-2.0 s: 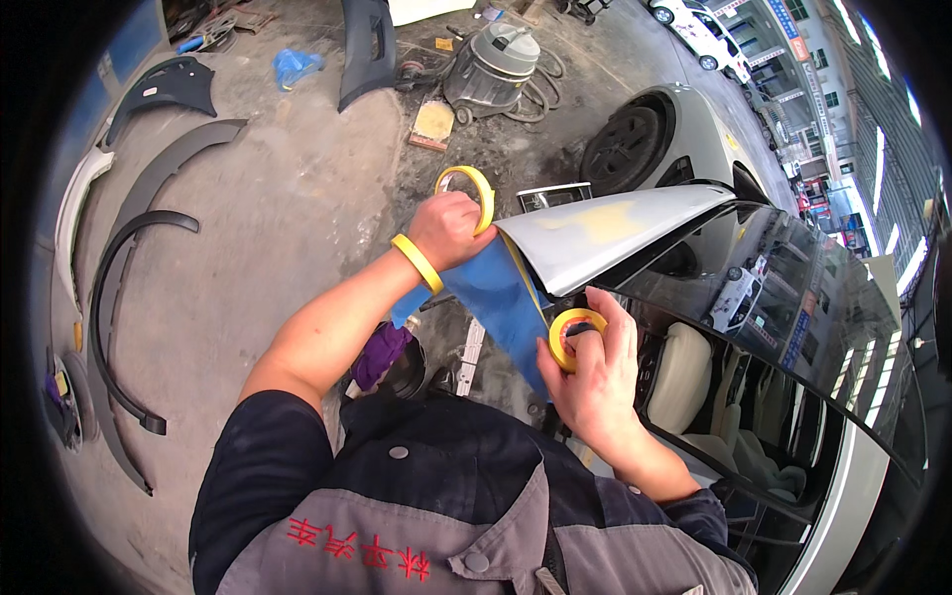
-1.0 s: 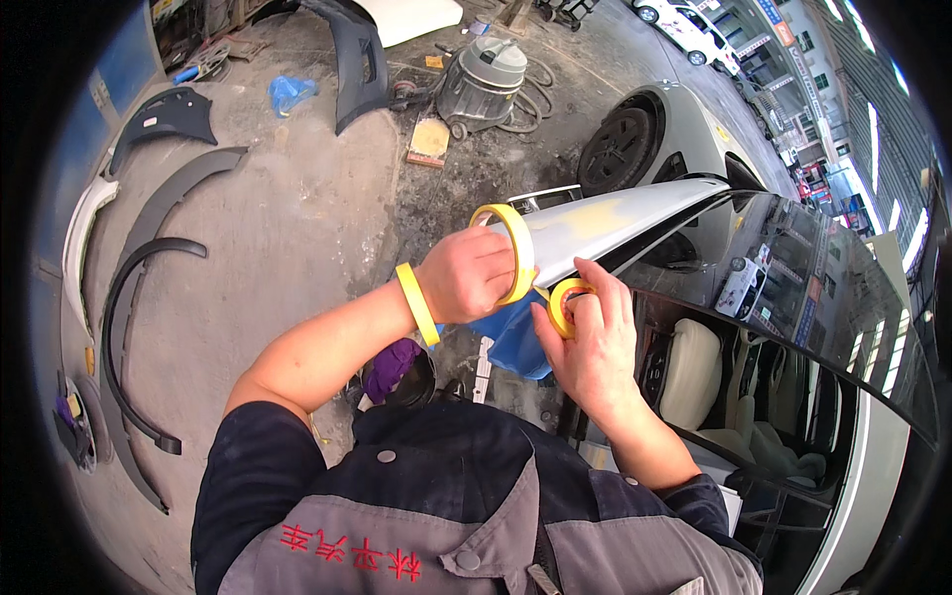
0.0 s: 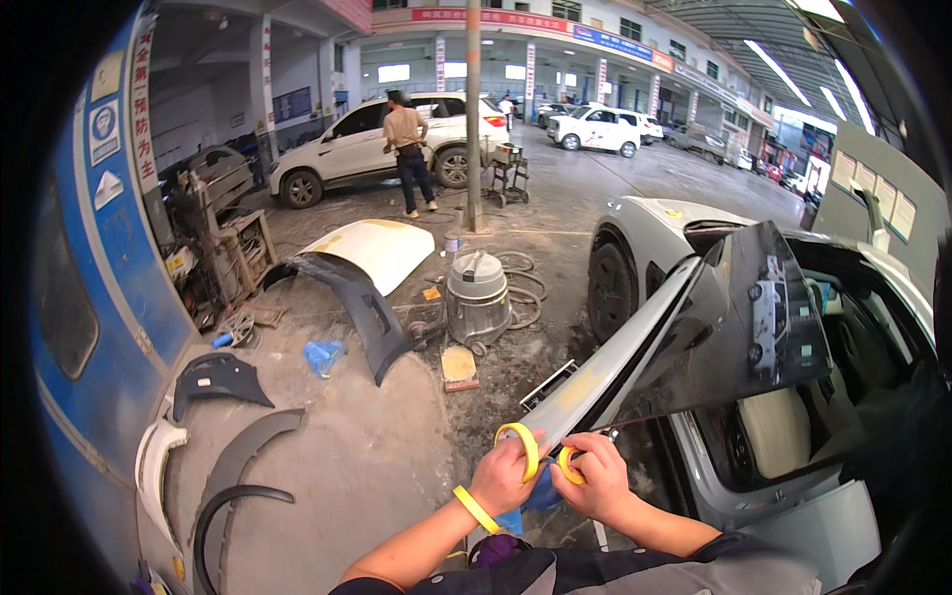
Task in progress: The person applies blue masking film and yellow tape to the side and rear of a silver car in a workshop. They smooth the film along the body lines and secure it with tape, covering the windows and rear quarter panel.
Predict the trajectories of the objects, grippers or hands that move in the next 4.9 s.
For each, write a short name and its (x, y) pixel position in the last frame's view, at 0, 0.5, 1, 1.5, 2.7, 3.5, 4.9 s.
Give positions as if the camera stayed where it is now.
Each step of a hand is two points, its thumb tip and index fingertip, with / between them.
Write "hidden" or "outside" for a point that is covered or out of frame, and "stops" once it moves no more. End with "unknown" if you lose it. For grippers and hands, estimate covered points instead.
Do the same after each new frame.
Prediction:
blue masking film roll with yellow end: (568, 466) (574, 462) (576, 471) (675, 514) (564, 545) (441, 590) (448, 583)
yellow masking tape roll: (516, 451) (533, 445) (533, 441) (534, 435) (529, 555) hidden hidden
sheet of blue masking film: (533, 498) (544, 505) (532, 505) (585, 496) (536, 484) (562, 456) (589, 485)
left hand: (544, 465)/(548, 447) (558, 469)/(561, 454) (556, 463)/(557, 454) (561, 444)/(555, 446) (558, 575)/(547, 554) (445, 594)/(444, 591) (453, 589)/(451, 588)
right hand: (556, 467)/(576, 466) (563, 466)/(579, 449) (565, 476)/(574, 454) (666, 517)/(674, 497) (577, 508)/(573, 496) (577, 484)/(577, 492) (682, 515)/(684, 519)

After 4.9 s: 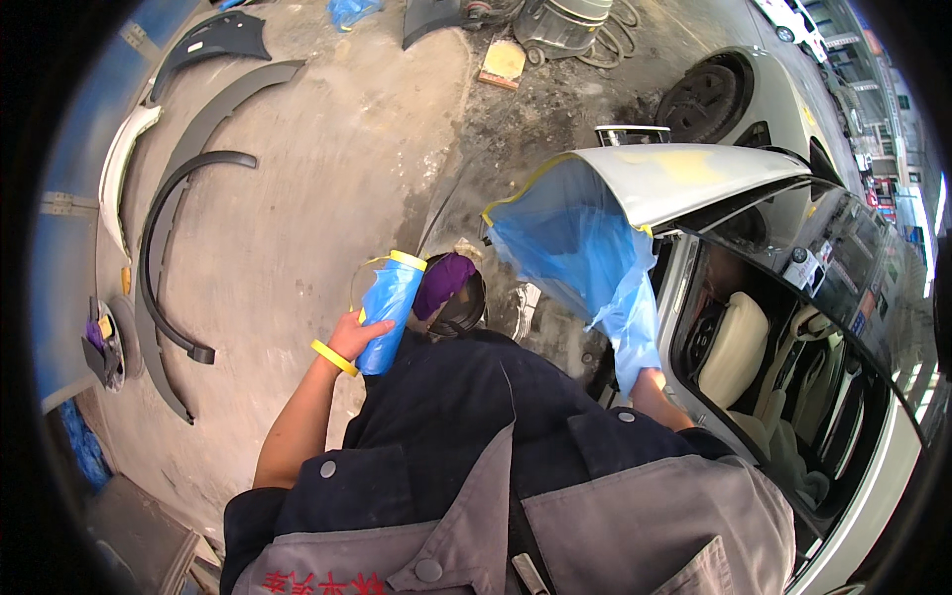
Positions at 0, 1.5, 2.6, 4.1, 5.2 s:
blue masking film roll with yellow end: (387, 312) (372, 368) (514, 236) (618, 404) (712, 409)
yellow masking tape roll: hidden hidden hidden (635, 363) (733, 388)
sheet of blue masking film: (577, 260) (657, 345) (623, 235) (733, 547) (733, 547)
silver car front door: (721, 186) (721, 186) (721, 186) (721, 186) (758, 304)
left hand: (390, 325)/(387, 319) (367, 383)/(369, 374) (520, 289)/(531, 176) (575, 410)/(632, 394) (694, 412)/(723, 402)
right hand: (634, 361)/(633, 366) (504, 242)/(513, 234) (707, 215)/(703, 204) (692, 486)/(736, 457) (800, 523)/(789, 518)

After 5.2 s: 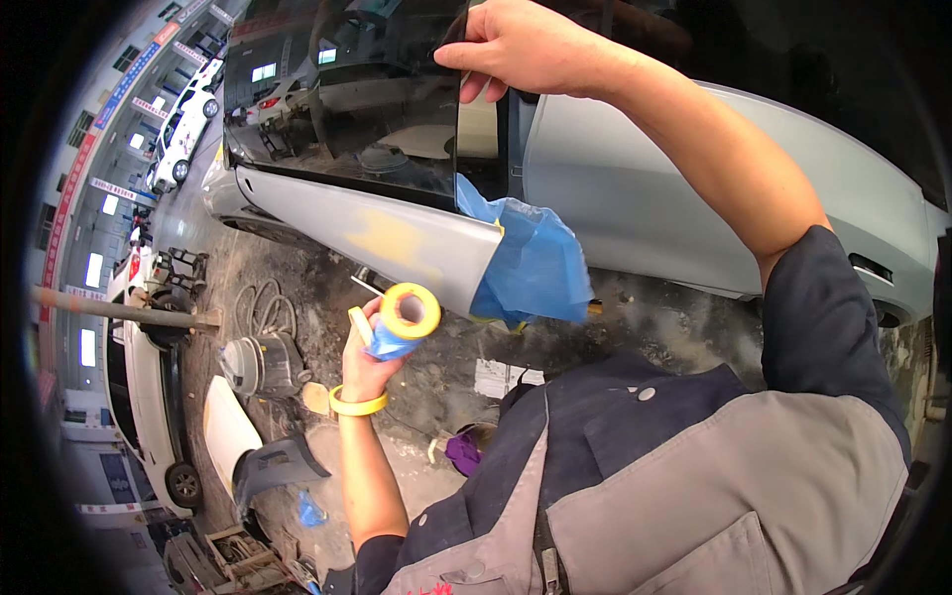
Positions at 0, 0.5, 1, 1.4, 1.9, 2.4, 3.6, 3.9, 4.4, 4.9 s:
blue masking film roll with yellow end: (402, 323) (425, 324) (434, 316) (442, 304) (459, 276) (450, 288) (475, 239) (478, 238) (466, 288) (466, 311)
yellow masking tape roll: (361, 327) (386, 293) (397, 282) (400, 277) (417, 249) (409, 255) (431, 217) (432, 217) (427, 276) (434, 303)
sheet of blue masking film: (533, 265) (533, 265) (545, 222) (522, 250) (522, 250) (454, 212) (535, 71) stops
silver car front door: (350, 208) (376, 205) (393, 190) (389, 187) (381, 173) (342, 215) (385, 139) (398, 143) (407, 126) (406, 128)
left hand: (408, 354)/(388, 315) (395, 328)/(406, 300) (400, 321)/(415, 293) (410, 314)/(421, 282) (426, 287)/(437, 256) (430, 292)/(434, 259) (444, 248)/(453, 217) (445, 248)/(456, 216) (445, 307)/(441, 277) (449, 328)/(449, 309)
right hand: (439, 57)/(460, 81) (529, 83)/(513, 95) (503, 177)/(489, 186) (467, 72)/(457, 78) (561, 259)/(555, 265) (521, 238)/(517, 232) (574, 314)/(575, 318) (559, 176)/(560, 169) outside outside

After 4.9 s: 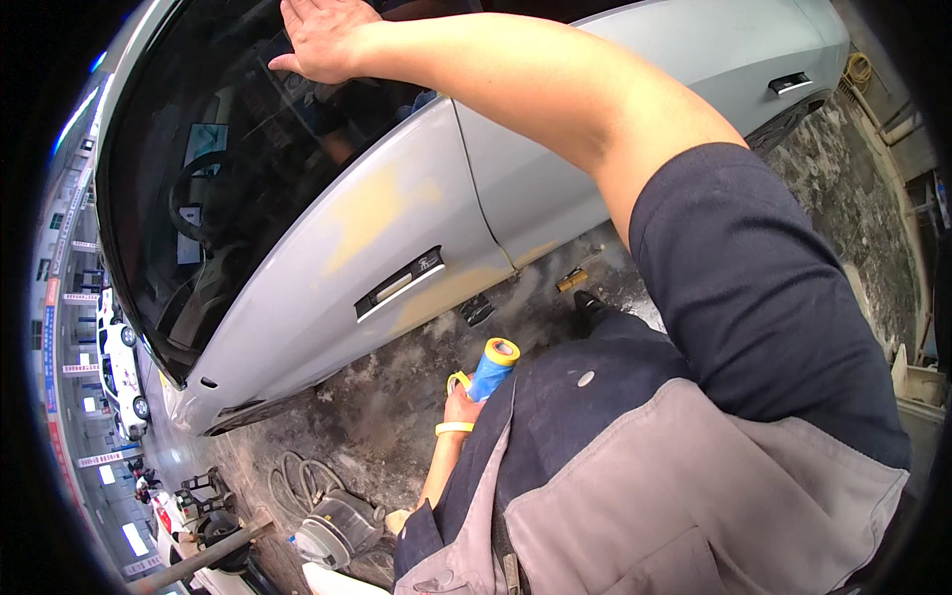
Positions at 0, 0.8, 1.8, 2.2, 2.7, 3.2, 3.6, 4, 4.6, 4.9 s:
blue masking film roll with yellow end: (492, 369) (495, 371) (492, 366) (502, 372) (510, 391) (517, 410) (572, 427) (590, 426) (622, 482) (617, 492)
yellow masking tape roll: (460, 384) (471, 389) (463, 380) (469, 381) hidden hidden hidden hidden (598, 488) (585, 495)
silver car front door: (320, 245) (315, 258) (320, 256) (313, 254) (322, 265) stops
left hand: (492, 395)/(477, 378) (491, 395)/(482, 390) (492, 397)/(479, 381) (494, 401)/(486, 384) (484, 465)/(475, 461) (529, 430)/(513, 425) (593, 439)/(573, 440) (609, 440)/(585, 437) (623, 486)/(605, 462) (607, 492)/(596, 473)
right hand: (272, 66)/outside (317, 157)/(309, 95) (383, 207)/(376, 151) (409, 228)/(401, 177) (630, 307)/(645, 302) (573, 355)/(571, 341) (617, 316)/(625, 308) (584, 412)/(559, 398) (599, 450)/(590, 440) (605, 468)/(591, 459)

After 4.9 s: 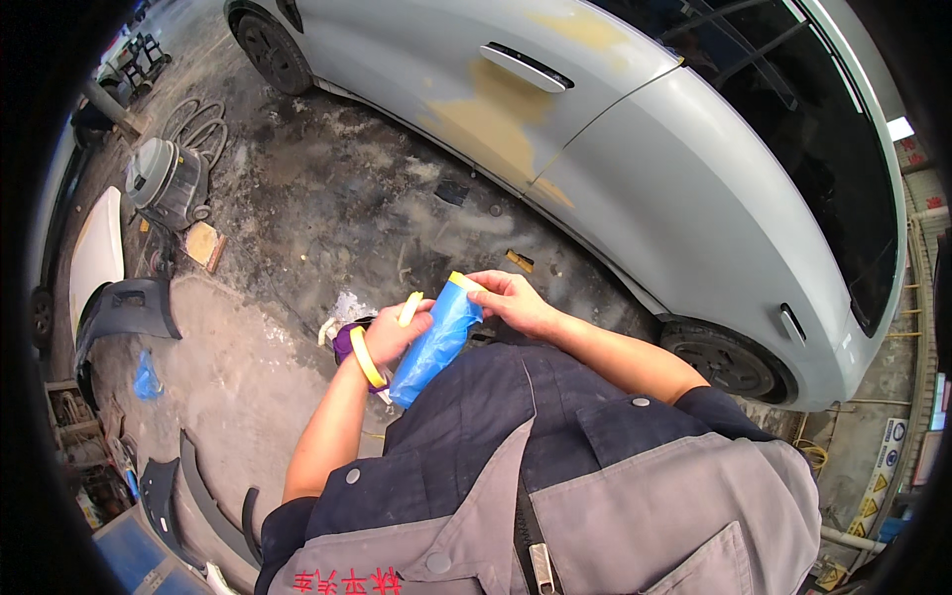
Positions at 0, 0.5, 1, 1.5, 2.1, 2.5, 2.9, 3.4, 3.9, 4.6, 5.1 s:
blue masking film roll with yellow end: (436, 339) (432, 340) (449, 306) (529, 261) (611, 221) (568, 209) (568, 226) (507, 234) (526, 244) (556, 359) (610, 271)
yellow masking tape roll: (411, 308) (421, 310) (427, 289) (510, 238) (512, 72) (522, 73) (513, 68) (491, 60) (498, 62) (506, 67) (514, 71)
sheet of blue masking film: (671, 52) (671, 52) (671, 52) (671, 52) (671, 52) (671, 52) (671, 52) (556, 102) (569, 98) (671, 52) (671, 52)
silver car front door: (498, 33) (498, 33) (498, 33) (498, 33) (498, 33) (510, 17) (515, 19) outside outside (521, 14) (523, 13)
left hand: (435, 323)/(437, 309) (439, 319)/(451, 312) (444, 305)/(445, 295) (524, 259)/(513, 254) (528, 97)/(525, 73) (546, 107)/(518, 89) (535, 104)/(505, 87) (494, 86)/(491, 72) (503, 90)/(492, 77) (524, 99)/(512, 80) (544, 98)/(517, 82)
right hand: (468, 295)/(459, 284) (463, 297)/(456, 297) (469, 284)/(464, 278) (553, 247)/(537, 237) (623, 211)/(624, 201) (600, 203)/(609, 201) (574, 199)/(589, 199) (506, 208)/(522, 203) (505, 208)/(515, 196) (551, 321)/(566, 321) (600, 225)/(609, 223)

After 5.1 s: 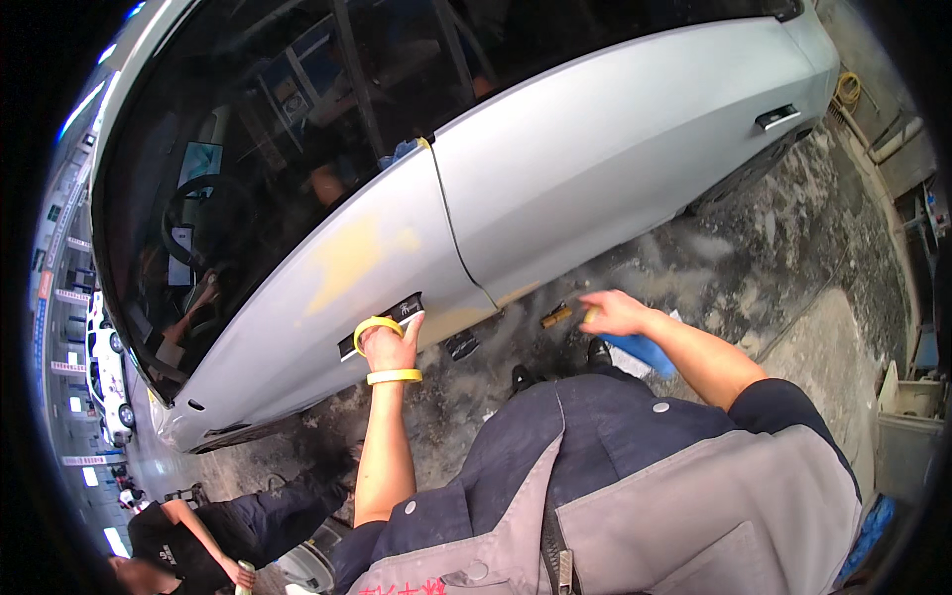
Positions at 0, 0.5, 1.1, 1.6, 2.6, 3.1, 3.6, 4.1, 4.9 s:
blue masking film roll with yellow end: (632, 342) (343, 22) (444, 68) (591, 276) (453, 385) (463, 376) (486, 383) (473, 377) (465, 397)
yellow masking tape roll: (378, 335) (381, 324) (342, 392) (328, 329) (420, 402) (424, 381) (443, 378) (432, 375) (441, 367)
silver car front door: (305, 290) (309, 287) (304, 282) (304, 282) (299, 289) (285, 303) (284, 311) (299, 304) (320, 286)
left hand: (419, 317)/(391, 331) (425, 312)/(396, 331) (350, 381)/(366, 373) (370, 294)/(320, 284) (468, 401)/(442, 389) (467, 397)/(450, 376) (484, 408)/(466, 378) (476, 403)/(455, 373) (473, 399)/(472, 367)
right hand: (585, 328)/(583, 299) (324, 39)/outside (331, 52)/(337, 15) (513, 252)/(511, 222) (345, 231)/(338, 169) (377, 221)/(386, 154) (387, 227)/(395, 163) (397, 249)/(397, 190) (498, 367)/(488, 346)

